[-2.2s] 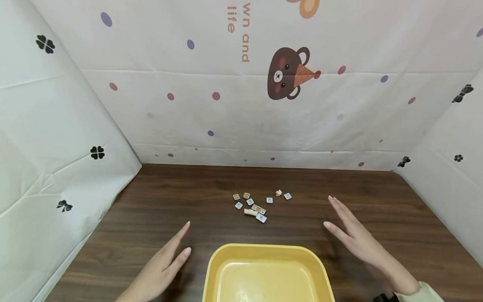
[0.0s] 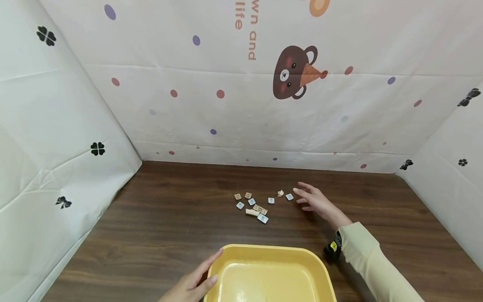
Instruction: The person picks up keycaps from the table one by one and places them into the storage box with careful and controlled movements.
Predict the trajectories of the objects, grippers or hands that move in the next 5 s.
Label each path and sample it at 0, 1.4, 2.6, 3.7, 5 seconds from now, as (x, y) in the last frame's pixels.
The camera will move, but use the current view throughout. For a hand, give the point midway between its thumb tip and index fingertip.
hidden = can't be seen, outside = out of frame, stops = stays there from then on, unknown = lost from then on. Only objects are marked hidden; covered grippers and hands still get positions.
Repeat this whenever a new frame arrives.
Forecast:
white square keycap: (290, 197) (289, 197) (291, 204) (288, 207) (280, 244)
yellow plastic storage box: (269, 286) (270, 286) (269, 279) (268, 275) (268, 270)
left hand: (220, 268) (224, 271) (223, 264) (223, 258) (224, 252)
right hand: (299, 186) (290, 198) (293, 206) (289, 212) (282, 252)

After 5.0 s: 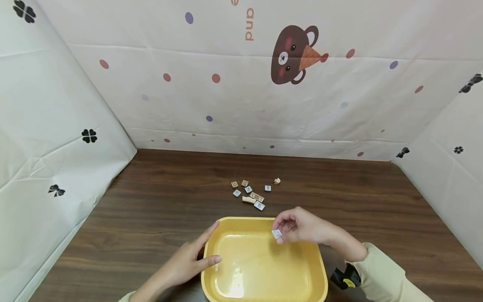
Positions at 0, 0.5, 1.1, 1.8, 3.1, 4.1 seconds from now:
white square keycap: (277, 233) (271, 250) (268, 262) (267, 266) stops
right hand: (278, 240) (272, 258) (270, 270) (270, 271) (270, 238) (270, 221)

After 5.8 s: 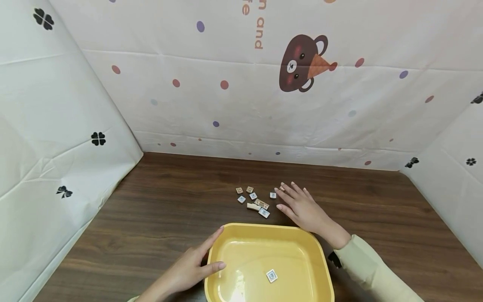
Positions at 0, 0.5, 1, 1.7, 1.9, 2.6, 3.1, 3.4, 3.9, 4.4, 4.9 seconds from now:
right hand: (279, 199) (282, 188) (284, 181) (285, 177) (285, 178) (284, 184) (282, 188) (282, 191) (282, 193) (283, 193) (286, 191)

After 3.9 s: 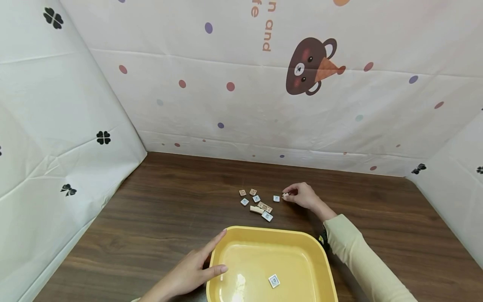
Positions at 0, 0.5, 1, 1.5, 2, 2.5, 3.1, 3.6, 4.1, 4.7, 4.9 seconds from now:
small cream keycap: (285, 195) (286, 196) (289, 194) (292, 194) (294, 195) (295, 201) (293, 212) (289, 224) (285, 241) (279, 257) (277, 262)
right hand: (286, 196) (287, 196) (290, 194) (293, 193) (295, 195) (296, 201) (294, 212) (291, 225) (287, 243) (281, 261) (278, 265)

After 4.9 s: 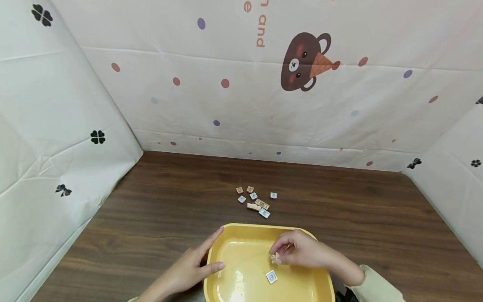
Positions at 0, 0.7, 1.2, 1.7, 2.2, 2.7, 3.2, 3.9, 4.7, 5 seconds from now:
right hand: (275, 262) (274, 269) (275, 265) (276, 259) (278, 249) (279, 237) (278, 227) (277, 216) (280, 206) (282, 200)

